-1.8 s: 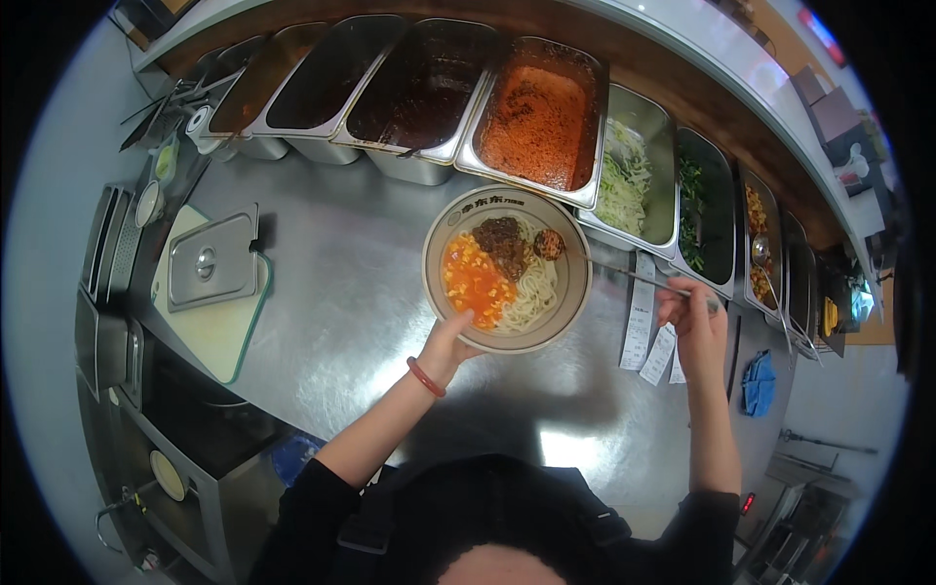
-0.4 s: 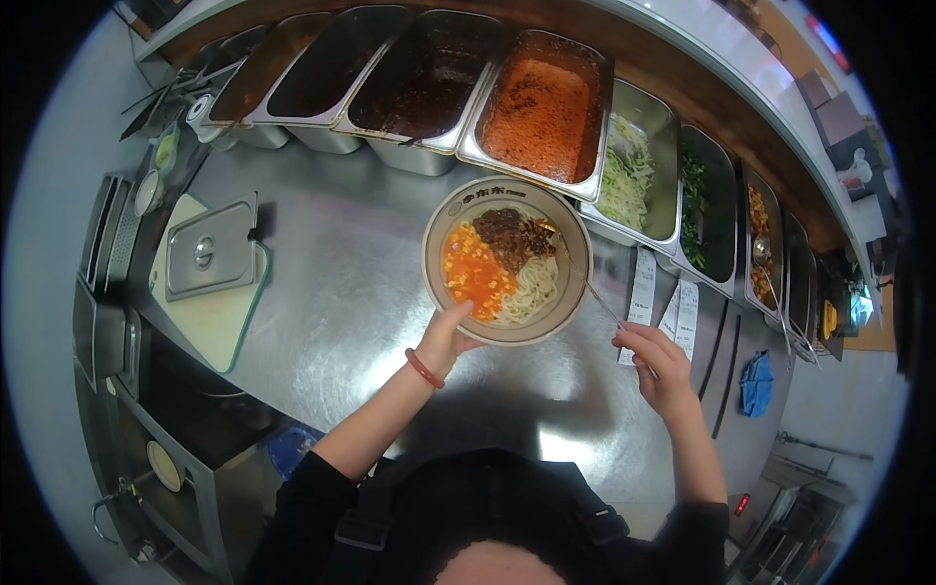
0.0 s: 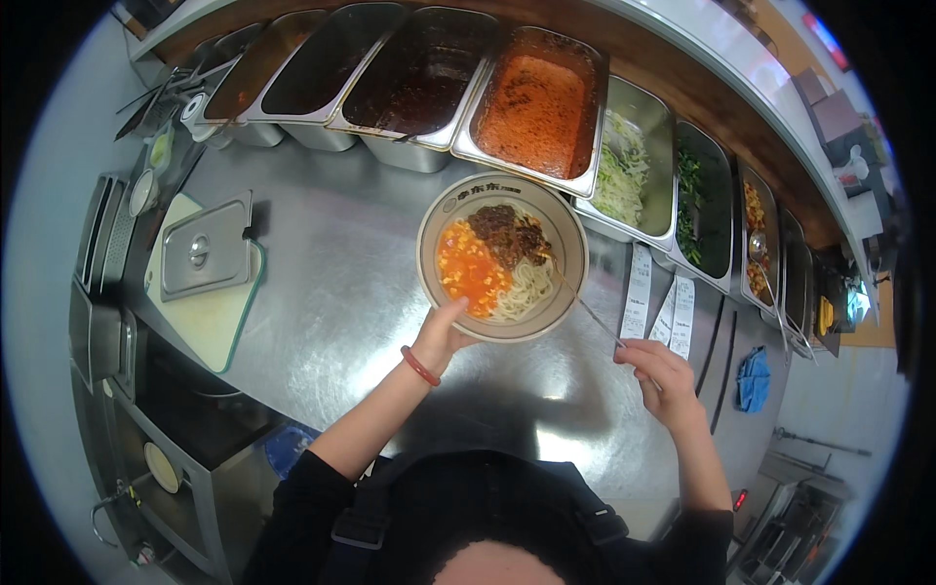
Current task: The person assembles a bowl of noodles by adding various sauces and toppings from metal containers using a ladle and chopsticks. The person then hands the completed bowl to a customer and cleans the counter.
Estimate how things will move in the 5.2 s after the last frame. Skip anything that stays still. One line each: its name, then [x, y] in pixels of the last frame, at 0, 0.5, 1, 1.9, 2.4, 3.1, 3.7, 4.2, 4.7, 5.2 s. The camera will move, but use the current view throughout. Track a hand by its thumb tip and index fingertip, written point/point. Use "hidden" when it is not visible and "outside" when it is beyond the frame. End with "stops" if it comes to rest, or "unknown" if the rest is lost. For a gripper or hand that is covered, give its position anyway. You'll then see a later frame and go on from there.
beige noodle bowl: [502, 257] [502, 257] [498, 256] [487, 256] [518, 291] [563, 286] [564, 285] [577, 285] [580, 285] [588, 287]
small metal sauce ladle: [588, 309] [589, 284] [622, 283] [574, 168] stops
large steel ladle: [768, 285] [768, 285] [768, 285] [768, 285] [768, 285] [768, 247] [770, 281] [784, 283] [785, 285] [793, 290]
left hand: [464, 296]/[477, 286] [464, 297]/[477, 286] [459, 299]/[469, 285] [449, 313]/[468, 287] [472, 346]/[489, 317] [541, 346]/[541, 316] [541, 341]/[541, 315] [550, 330]/[545, 311] [552, 326]/[551, 308] [559, 325]/[559, 308]
right hand: [630, 367]/[621, 350] [626, 332]/[618, 319] [688, 323]/[663, 310] [642, 247]/[638, 233] [780, 331]/[772, 328] [777, 282]/[777, 279] [797, 306]/[786, 297] [808, 309]/[798, 294] [807, 313]/[798, 301] [825, 356]/[817, 338]

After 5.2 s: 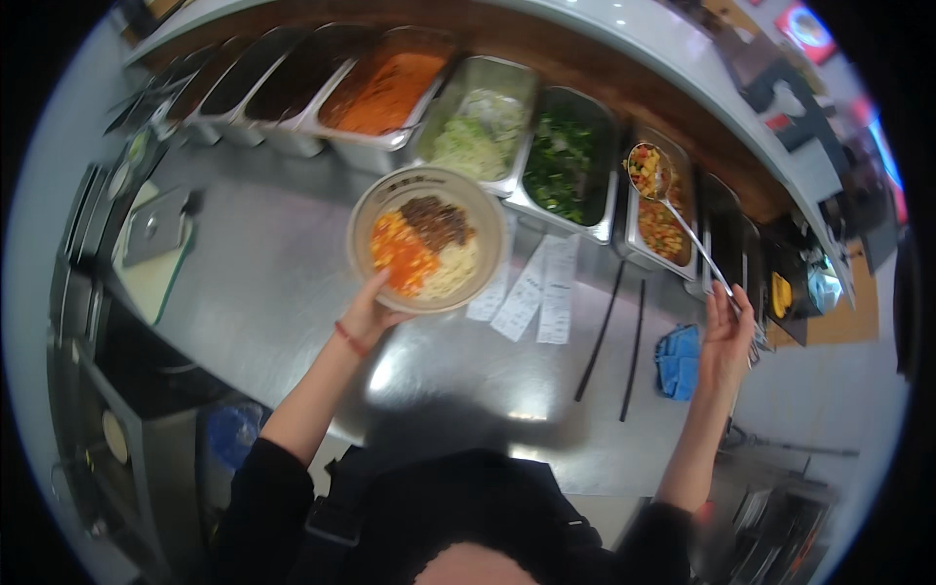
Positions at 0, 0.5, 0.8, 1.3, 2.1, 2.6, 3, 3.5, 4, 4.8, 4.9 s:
large steel ladle: [690, 237] [516, 305] [505, 329] [520, 292] [681, 245] [672, 262] [672, 262] [707, 246] [554, 282] [516, 323] [520, 318]
right hand: [749, 308]/[733, 287] [588, 368]/[565, 353] [550, 408]/[531, 389] [563, 387]/[550, 370] [726, 319]/[710, 294] [664, 302]/[664, 294] [651, 299]/[669, 292] [730, 291]/[717, 277] [645, 346]/[615, 332] [574, 373]/[561, 363] [579, 360]/[567, 351]

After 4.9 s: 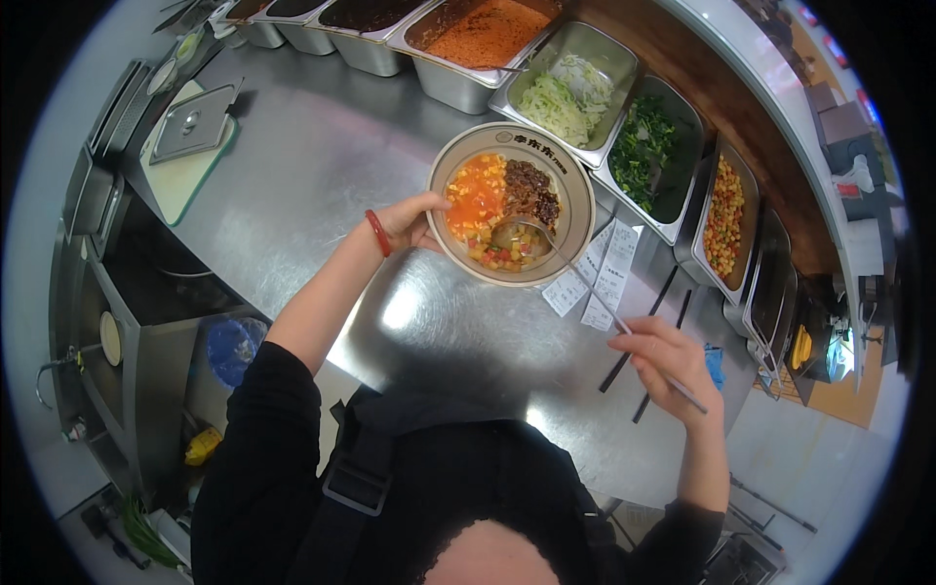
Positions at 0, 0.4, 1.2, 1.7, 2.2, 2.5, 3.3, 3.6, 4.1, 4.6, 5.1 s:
large steel ladle: [597, 300] [599, 287] [630, 255] [760, 265] [725, 282] stops
pair of long black chopsticks: [658, 319] [658, 319] [658, 319] [658, 319] [658, 319] [658, 319] [624, 316] [626, 309] [665, 318] [614, 310] [614, 291]
right hand: [637, 356]/[628, 343] [643, 343]/[636, 332] [712, 259]/[687, 272] [796, 327]/[782, 305] [713, 326]/[715, 312] [658, 383]/[670, 358] [610, 351]/[604, 329] [590, 338]/[581, 323] [642, 331]/[649, 335] [692, 330]/[674, 326] [682, 303]/[669, 299]

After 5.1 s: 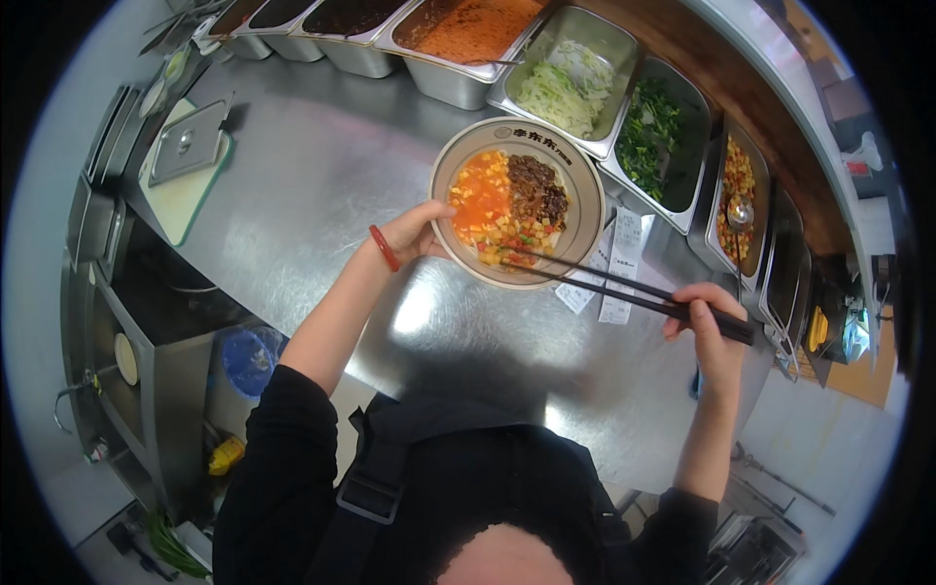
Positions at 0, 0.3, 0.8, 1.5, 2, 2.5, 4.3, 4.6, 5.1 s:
pair of long black chopsticks: [629, 290] [653, 284] [713, 212] [690, 198] [714, 211] [691, 207] [667, 163] [600, 96] [624, 95]
right hand: [698, 297]/[684, 294] [734, 292]/[715, 289] [737, 213]/[728, 206] [727, 220]/[711, 210] [753, 239]/[736, 225] [754, 250]/[738, 239] [725, 188]/[704, 177] [647, 99]/[632, 98] [682, 110]/[660, 105]

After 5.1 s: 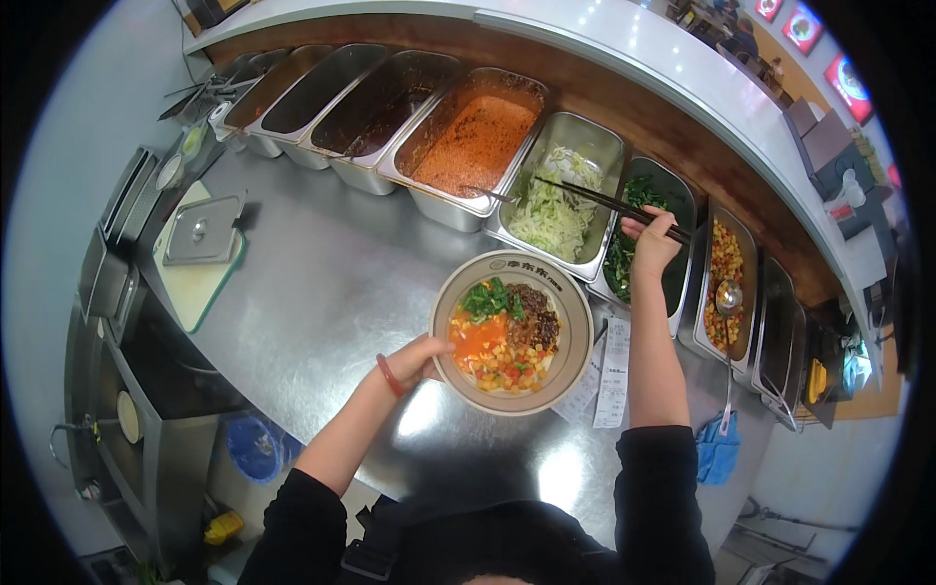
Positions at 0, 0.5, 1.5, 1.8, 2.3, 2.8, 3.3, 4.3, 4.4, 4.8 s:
pair of long black chopsticks: [611, 203] [639, 194] [653, 208] [653, 209] [616, 236] [640, 229] [661, 224] [596, 380] [604, 371] [667, 367]
right hand: [667, 211]/[645, 209] [700, 222]/[677, 212] [716, 233]/[694, 223] [716, 238]/[695, 227] [668, 236]/[649, 238] [700, 243]/[678, 237] [735, 265]/[717, 255] [683, 379]/[650, 383] [700, 379]/[666, 382] [749, 407]/[727, 398]

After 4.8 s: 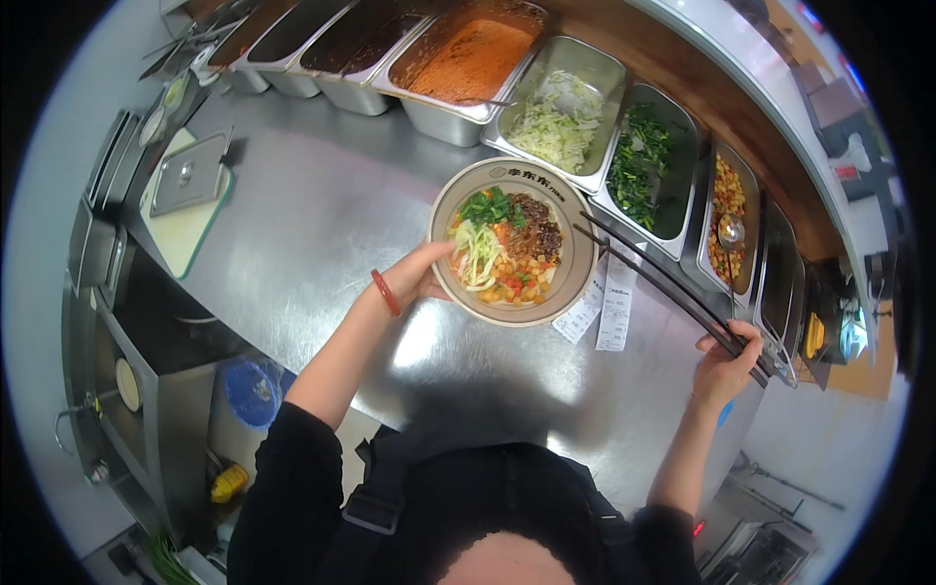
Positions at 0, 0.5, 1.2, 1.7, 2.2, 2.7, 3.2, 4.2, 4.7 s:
beige noodle bowl: [513, 241] [494, 261] [506, 274] [713, 160] [793, 42] [786, 33] [789, 33] stops
pair of long black chopsticks: [673, 290] [655, 364] [664, 350] stops
white paper order receipts: [603, 298] [603, 298] [603, 298] [603, 298] [603, 298] [603, 298] [603, 298] [610, 257] [618, 260]
left hand: [456, 240]/[470, 245] [426, 268]/[447, 248] [414, 233]/[426, 227] [436, 261]/[437, 228] [436, 265]/[438, 233] [432, 267]/[437, 235] [429, 259]/[435, 229] [588, 294]/[596, 258] [620, 271]/[614, 255]
right hand: [756, 339]/[734, 326] [644, 406]/[647, 390] [546, 334]/[543, 308] [745, 263]/[723, 240] [803, 82]/[790, 81] [807, 46]/[793, 50] [786, 51]/[770, 43] [623, 301]/[645, 300] [637, 312]/[654, 305]

